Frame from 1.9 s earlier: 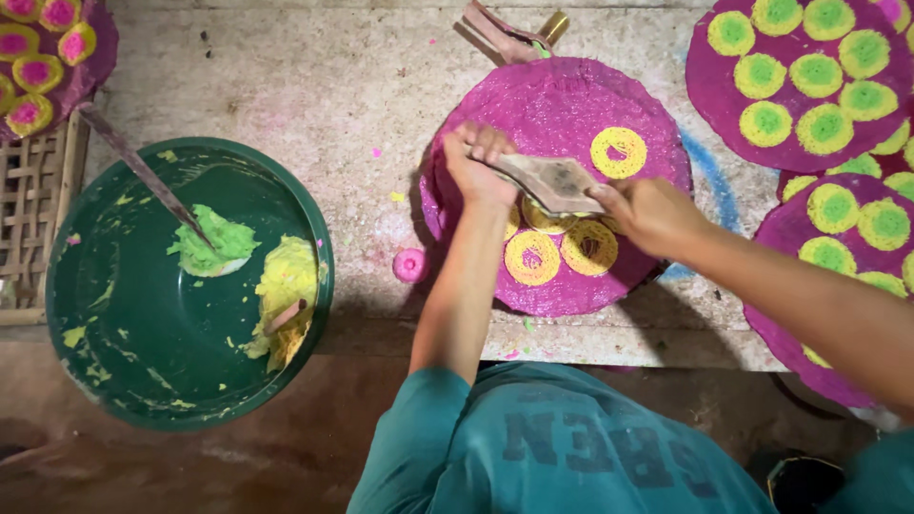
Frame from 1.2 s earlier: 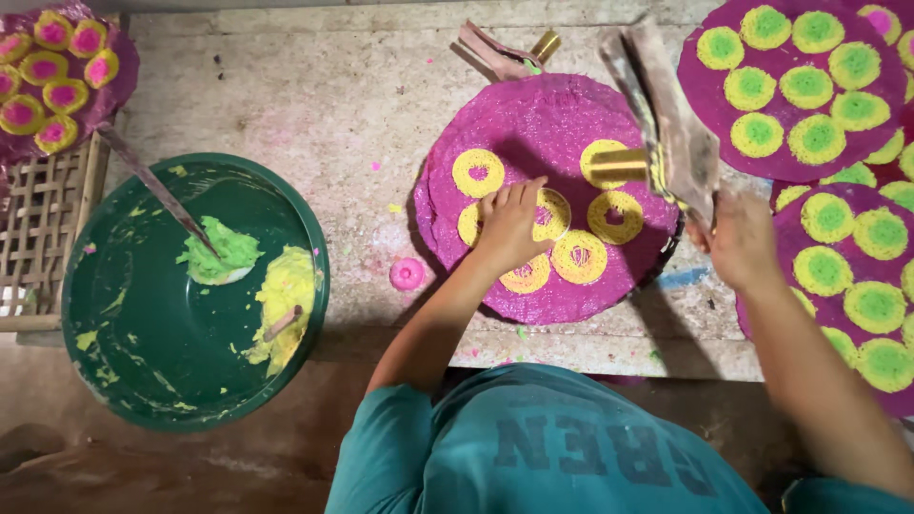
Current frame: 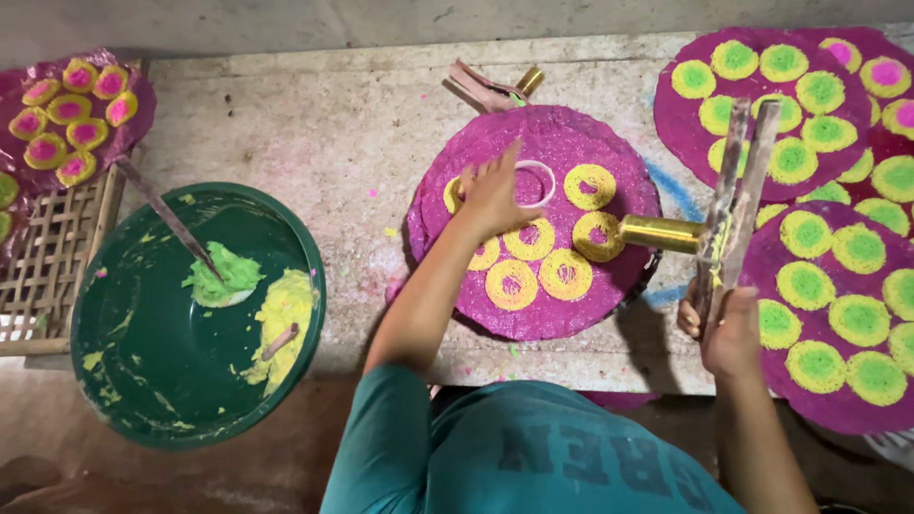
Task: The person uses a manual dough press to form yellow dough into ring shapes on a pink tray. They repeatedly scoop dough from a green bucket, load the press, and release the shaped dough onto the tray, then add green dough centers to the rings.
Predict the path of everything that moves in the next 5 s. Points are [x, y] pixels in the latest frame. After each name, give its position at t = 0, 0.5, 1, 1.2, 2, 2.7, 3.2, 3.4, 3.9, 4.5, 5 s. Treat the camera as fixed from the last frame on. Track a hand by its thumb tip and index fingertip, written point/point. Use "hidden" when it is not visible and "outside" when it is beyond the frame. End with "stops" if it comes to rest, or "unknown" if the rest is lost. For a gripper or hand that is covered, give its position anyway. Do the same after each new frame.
wooden dough press with brass nozzle (yellow dough): [718, 233] [486, 424] [269, 403] [205, 397] [179, 374] [181, 411] [181, 409] [176, 422] [191, 405] [161, 403] [228, 364]
short wooden spatula (yellow dough): [280, 341] [280, 341] [280, 341] [280, 341] [280, 341] [280, 341] [280, 341] [280, 341] [257, 356] [339, 362] [233, 342]
lump of yellow dough: [283, 327] [283, 327] [283, 327] [283, 327] [283, 327] [283, 327] [283, 327] [283, 327] [283, 327] [300, 355] [298, 376]
left hand: [547, 222]/[516, 139] [470, 454]/[494, 412] [215, 433]/[231, 392] [189, 458]/[223, 409] [241, 389]/[240, 382] [238, 422]/[234, 411] [219, 411]/[183, 395] [214, 406]/[184, 394] [221, 386]/[167, 388] [193, 381]/[143, 385] [236, 372]/[194, 341]
right hand: [759, 288]/[691, 294] [547, 420]/[531, 344] [375, 393]/[383, 360] [286, 263]/[263, 270] [214, 310]/[147, 353] [208, 339]/[167, 384] [405, 212]/[385, 203] [397, 221]/[382, 220] [314, 335]/[284, 331] [390, 345]/[361, 347] [300, 309]/[289, 310]

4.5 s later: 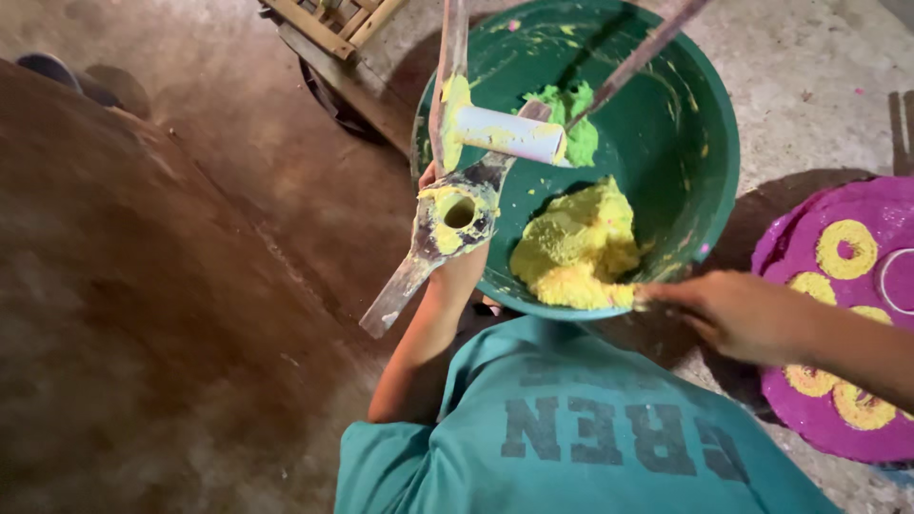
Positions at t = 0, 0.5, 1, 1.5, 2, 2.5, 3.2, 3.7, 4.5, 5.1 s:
wooden dough press with brass nozzle (yellow dough): [457, 188] [546, 212] [527, 194] [537, 199] [521, 195] [456, 152] [508, 119] [656, 198] outside outside
thin white ring mold: [901, 281] [901, 281] [901, 281] [901, 281] [901, 281] [901, 281] [901, 281] [901, 281] [901, 281] [873, 269]
short wooden spatula (yellow dough): [628, 296] [638, 223] [629, 234] [621, 232] [617, 215] [622, 180] [571, 196] [609, 254] stops
left hand: [495, 194]/[460, 160] [543, 224]/[539, 163] [533, 224]/[526, 168] [538, 229]/[534, 156] [519, 205]/[503, 141] [495, 178]/[473, 134] [531, 141]/[454, 66] [610, 263]/[634, 236] [896, 495]/[907, 468] [840, 305]/[856, 292]
right hand: [682, 323]/[634, 291] [728, 253]/[675, 228] [752, 280]/[710, 239] [698, 272]/[682, 243] [755, 289]/[727, 235] [699, 224]/[691, 223] [600, 227]/[589, 187] [769, 292]/[780, 202] outside outside

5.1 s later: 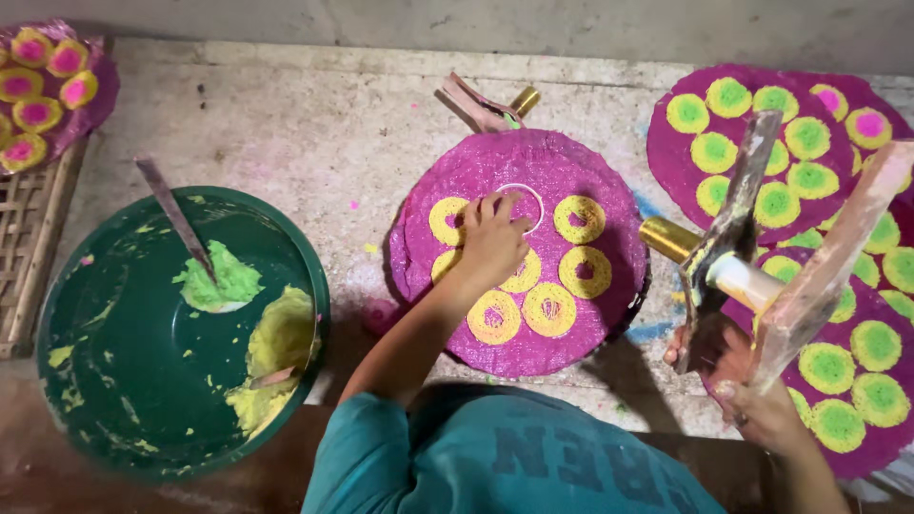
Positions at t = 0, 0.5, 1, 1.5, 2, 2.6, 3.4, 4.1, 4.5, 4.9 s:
wooden dough press with brass nozzle (yellow dough): [743, 278] [558, 270] [540, 195] [542, 181] [531, 198] [668, 183] [755, 260] [676, 279] [681, 296] [509, 267]
thin white ring mold: [517, 208] [514, 217] [511, 226] [511, 226] [511, 226] [525, 233] [478, 172] [458, 272] stops
left hand: [522, 246]/[527, 228] [470, 149]/[537, 143] [438, 129]/[460, 113] [461, 120]/[476, 115] [448, 129]/[466, 127] [539, 265]/[509, 191] [431, 166]/[439, 154] [463, 310]/[431, 235] [468, 312]/[445, 234] [372, 181]/[438, 172]
right hand: [730, 387]/[716, 324] [658, 314]/[603, 321] [605, 211]/[602, 235] [591, 205]/[604, 248] [576, 219]/[587, 268] [725, 245]/[661, 237] [785, 344]/[735, 298] [723, 355]/[650, 300] [726, 377]/[659, 328] [570, 266]/[561, 296]

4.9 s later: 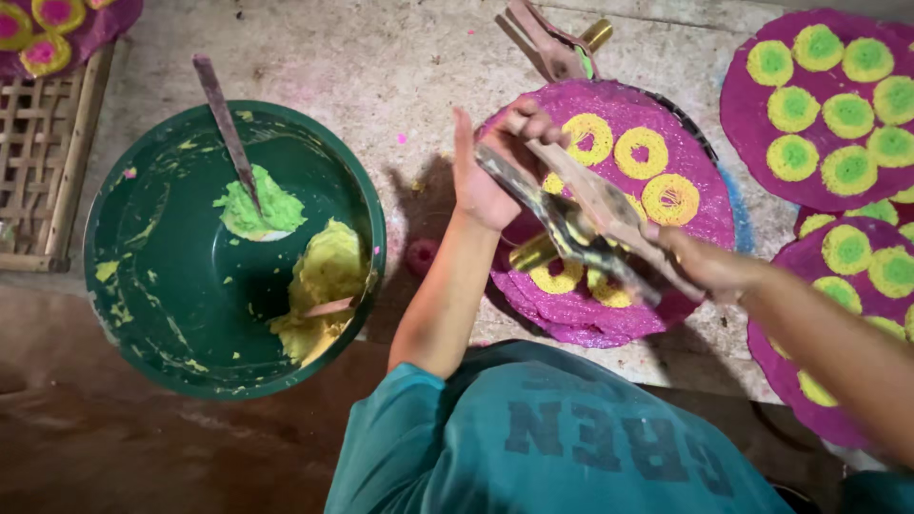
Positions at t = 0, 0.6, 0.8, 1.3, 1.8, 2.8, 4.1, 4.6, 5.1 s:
wooden dough press with brass nozzle (yellow dough): [593, 221] [560, 185] [543, 179] [563, 187] [590, 123] [356, 141] stops
wooden dough press with brass nozzle (green dough): [563, 51] [563, 51] [563, 51] [563, 51] [563, 51] [563, 51] [425, 97] [323, 450] [250, 425]
thin white ring mold: [524, 225] [518, 221] [518, 221] [518, 221] [520, 222] [426, 326] [408, 335] stops
left hand: [456, 114]/[531, 109] [437, 129]/[469, 144] [421, 115]/[457, 132] [447, 138]/[476, 147] [532, 253]/[507, 172] [442, 355]/[409, 302] [405, 343]/[333, 249] [341, 447]/[329, 371] [212, 436]/[212, 399]
right hand: [646, 225]/[626, 256] [604, 200]/[609, 217] [589, 194]/[593, 202] [608, 197]/[618, 207] [638, 143]/[627, 169] [359, 207]/[348, 201] [484, 130]/[434, 48] [399, 409]/[359, 346] [396, 384]/[398, 348]

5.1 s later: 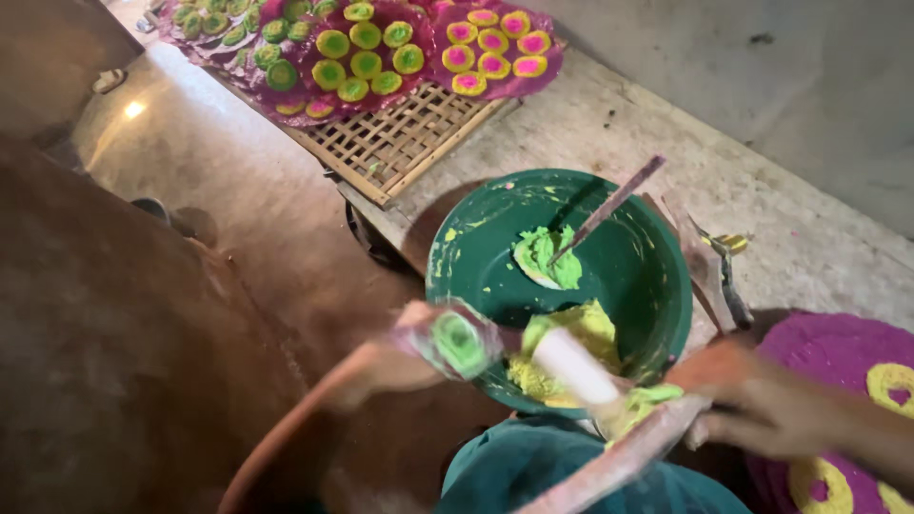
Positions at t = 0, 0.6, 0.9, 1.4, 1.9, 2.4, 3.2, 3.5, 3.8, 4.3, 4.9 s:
wooden dough press with brass nozzle (green dough): [536, 378] [444, 242] [449, 268] [454, 266] [434, 232] [465, 202] [468, 213] [472, 219] [467, 219] [455, 211] [509, 281]
long pink-stained spatula (green dough): [608, 210] [597, 224] [609, 255] [573, 282] [579, 302] [615, 251] [655, 246] [653, 239] [572, 288] [607, 262] [669, 307]
lump of green dough: [547, 257] [547, 257] [544, 246] [547, 249] [531, 260] [540, 254] [544, 244] [544, 243] [534, 253] [530, 237] [534, 271]
left hand: [484, 363]/[495, 338] [453, 277]/[448, 253] [466, 295]/[444, 259] [469, 288]/[457, 261] [445, 245]/[435, 223] [465, 214]/[454, 190] [480, 224]/[461, 198] [480, 228]/[458, 196] [480, 223]/[460, 197] [463, 216]/[441, 193] [520, 311]/[518, 281]
right hand: [682, 438]/[675, 412] [601, 235]/[603, 223] [619, 266]/[614, 255] [577, 292]/[571, 262] [590, 310]/[566, 305] [647, 276]/[621, 247] [638, 253]/[614, 240] [621, 238]/[622, 235] [554, 282]/[555, 283] [627, 282]/[604, 259] [629, 329]/[601, 303]

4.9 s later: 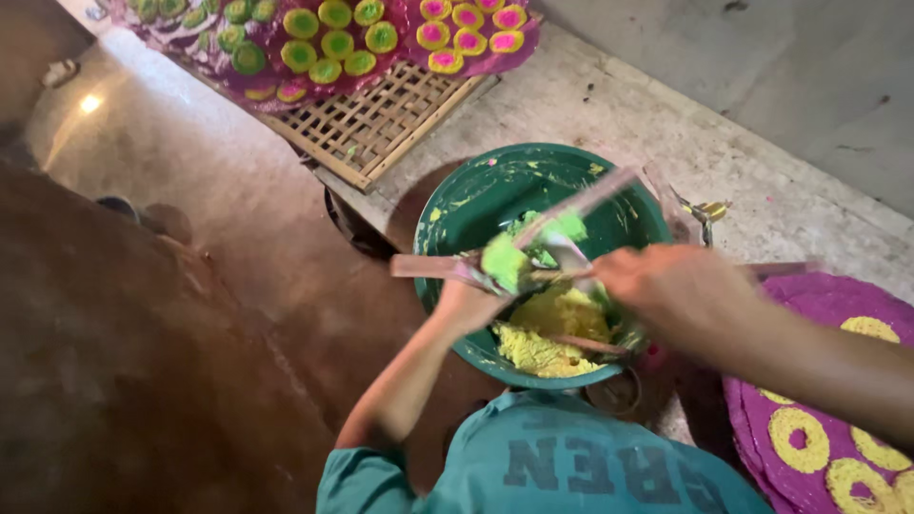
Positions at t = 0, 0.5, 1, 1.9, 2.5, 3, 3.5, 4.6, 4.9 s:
wooden dough press with brass nozzle (green dough): [507, 260] [513, 275] [504, 266] [496, 238] [498, 240] [488, 187] [476, 199] [423, 194] [616, 291]
long pink-stained spatula (green dough): [664, 271] [632, 280] [633, 282] [684, 226] [644, 257] [577, 299] [636, 251] [626, 249] hidden
lump of green dough: [531, 246] [533, 252] [530, 248] [512, 246] [512, 246] [534, 252] [560, 233] [548, 244] hidden
left hand: [519, 289]/[516, 260] [528, 301]/[532, 262] [517, 279]/[512, 233] [498, 247]/[490, 206] [510, 261]/[498, 220] [499, 202]/[485, 170] [488, 229]/[489, 206] [447, 228]/[444, 210] [589, 354]/[624, 319]
right hand: [626, 295]/[598, 272] [573, 307]/[571, 282] [559, 313]/[552, 270] [663, 249]/[635, 231] [588, 280]/[577, 262] [583, 317]/[559, 275] [633, 270]/[612, 230] [607, 250]/[592, 244] [753, 242]/[667, 186]

